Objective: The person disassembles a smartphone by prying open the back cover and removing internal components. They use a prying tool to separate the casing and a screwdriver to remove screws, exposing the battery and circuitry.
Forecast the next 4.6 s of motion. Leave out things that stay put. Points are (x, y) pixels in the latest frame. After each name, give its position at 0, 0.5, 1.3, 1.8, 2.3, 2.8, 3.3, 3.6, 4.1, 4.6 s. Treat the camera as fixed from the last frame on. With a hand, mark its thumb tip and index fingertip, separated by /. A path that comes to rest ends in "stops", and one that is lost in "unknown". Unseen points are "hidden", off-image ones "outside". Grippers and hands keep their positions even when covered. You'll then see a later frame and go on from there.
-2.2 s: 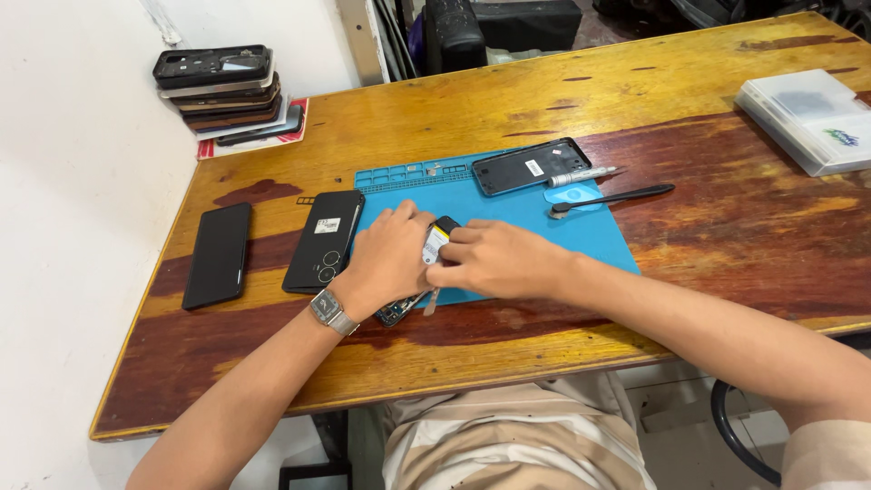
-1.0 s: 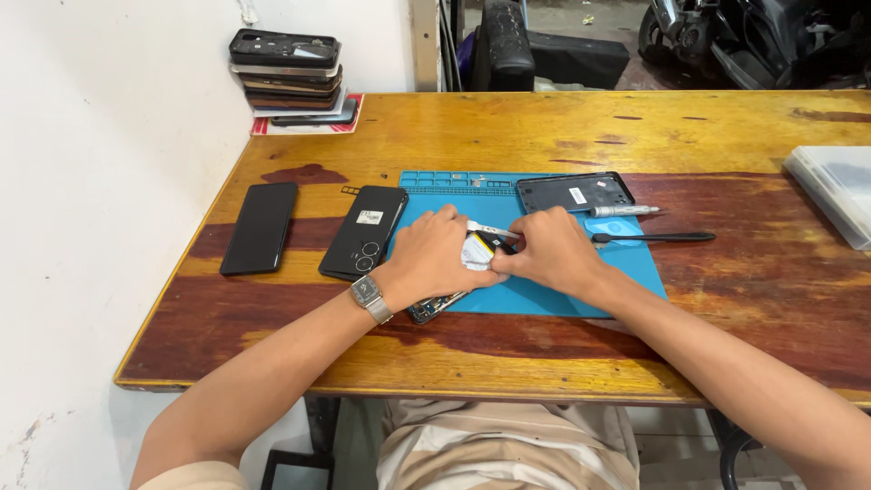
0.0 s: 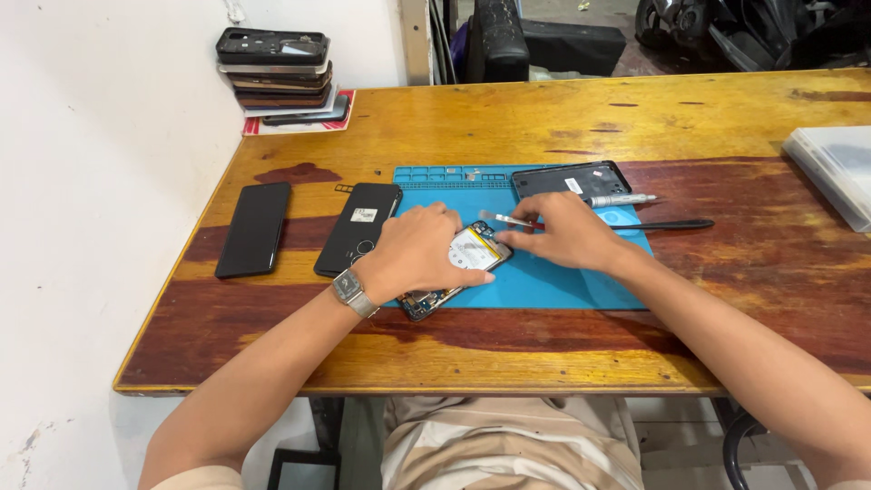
opened phone frame with circuit board: (456, 269) (470, 285) (477, 275) (495, 236) (493, 231) (483, 244) (481, 255) stops
white battery with yellow edges: (470, 253) (478, 286) (481, 278) (500, 244) (499, 240) (484, 252) (480, 263) stops
metal pry tool with red grip: (531, 225) (529, 176) (507, 198) (556, 158) (541, 167) (538, 205) (541, 209) (542, 211) (551, 206) (538, 209)
left hand: (484, 286)/(453, 241) (458, 334)/(486, 250) (420, 289)/(445, 228) (456, 211)/(452, 171) (484, 218)/(466, 181) (485, 221)/(487, 211) (491, 235)/(494, 223) (492, 237)/(496, 223) (492, 238)/(496, 224) (494, 245)/(496, 224)
right hand: (503, 237)/(514, 226) (518, 187)/(528, 188) (517, 192)/(504, 194) (557, 152)/(539, 155) (540, 172)/(535, 154) (532, 214)/(524, 203) (534, 221)/(522, 212) stops

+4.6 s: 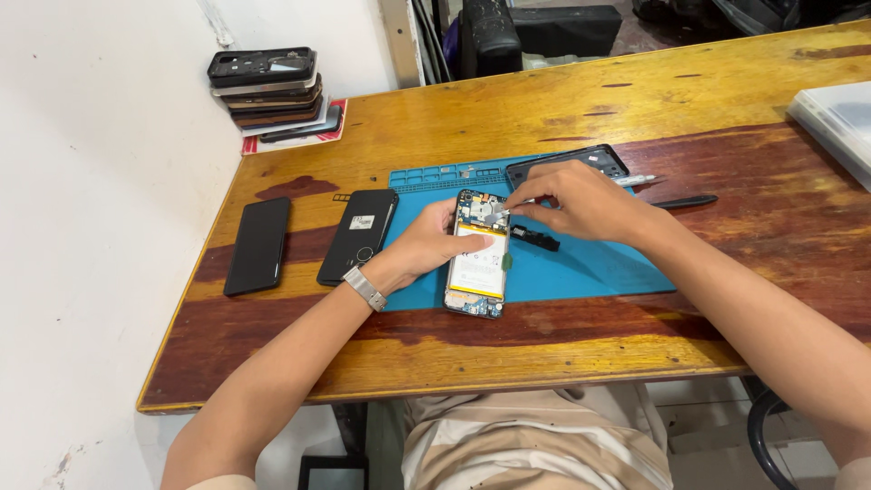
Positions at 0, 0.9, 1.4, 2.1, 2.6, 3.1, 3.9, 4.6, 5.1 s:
opened phone frame with circuit board: (478, 253) (478, 255) (480, 255) (479, 259) (479, 242) (478, 242) (477, 244) (459, 244) (433, 226)
white battery with yellow edges: (478, 263) (477, 264) (477, 265) (480, 268) (479, 253) (477, 254) (478, 254) (466, 255) (520, 183)
metal pry tool with red grip: (531, 201) (533, 207) (526, 200) (525, 214) (533, 187) (517, 225) (519, 210) (514, 234) (547, 159)
left hand: (489, 241)/(491, 220) (490, 243)/(494, 222) (491, 243)/(494, 223) (491, 247)/(493, 226) (483, 215)/(488, 200) (471, 205)/(481, 202) (462, 193)/(479, 203) (441, 174)/(454, 178) (372, 158)/(444, 147)
right hand: (521, 214)/(508, 206) (521, 214)/(508, 207) (513, 215)/(500, 203) (511, 225)/(498, 216) (513, 198)/(509, 174) (503, 242)/(483, 217) (492, 216)/(497, 210) (495, 243)/(503, 243) (542, 165)/(544, 179)

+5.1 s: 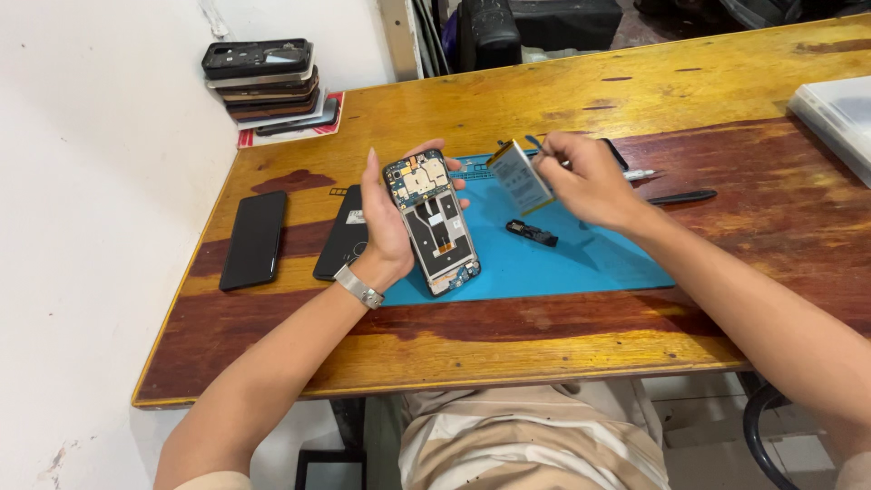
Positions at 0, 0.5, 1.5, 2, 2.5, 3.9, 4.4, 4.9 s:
opened phone frame with circuit board: (431, 222) (433, 216) (440, 220) (440, 223) (442, 223) (445, 192) (442, 195) (421, 185)
white battery with yellow edges: (520, 178) (522, 211) stops
metal pry tool with red grip: (547, 154) (546, 174) (482, 239) (484, 244) (494, 249) (520, 236) (524, 233) (513, 210)
left hand: (369, 152)/(443, 141) (384, 152)/(447, 138) (401, 165)/(437, 142) (437, 181)/(441, 147) (456, 190)/(437, 146) (403, 194)/(413, 115) (397, 207)/(397, 114) (347, 156)/(404, 137)
right hand: (541, 160)/(543, 174) (540, 192)/(547, 187) (494, 251)/(468, 240) (490, 260)/(469, 249) (488, 269)/(496, 252) (476, 268)/(485, 204) (471, 273)/(485, 187) (491, 224)/(471, 198)

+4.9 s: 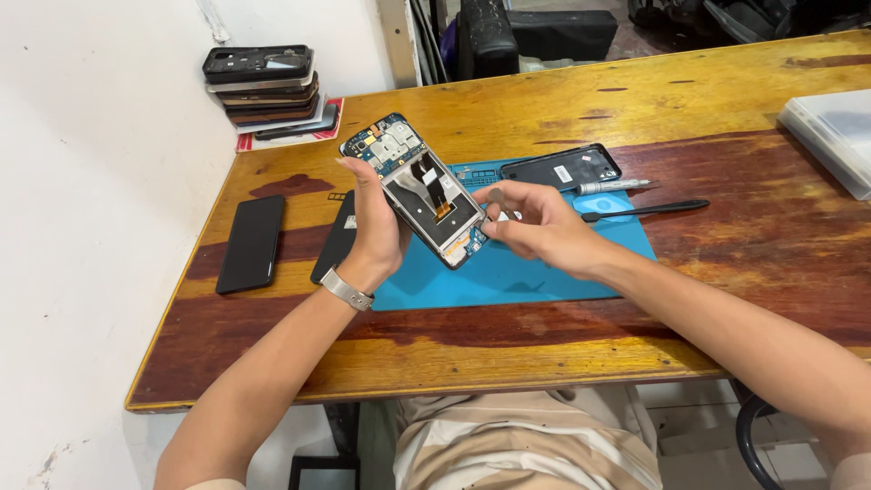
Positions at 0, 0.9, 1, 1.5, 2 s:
opened phone frame with circuit board: (418, 191) (422, 190) (428, 194) (437, 172) (470, 125)
metal pry tool with red grip: (509, 215) (513, 229) (515, 228) (526, 213) (549, 184)
left hand: (345, 161)/(402, 144) (350, 168)/(386, 126) (349, 170)/(383, 121) (342, 151)/(401, 135) (366, 151)/(442, 143)
right hand: (487, 229)/(468, 203) (494, 217)/(489, 219) (494, 212)/(484, 216) (507, 182)/(486, 195) (542, 144)/(516, 156)

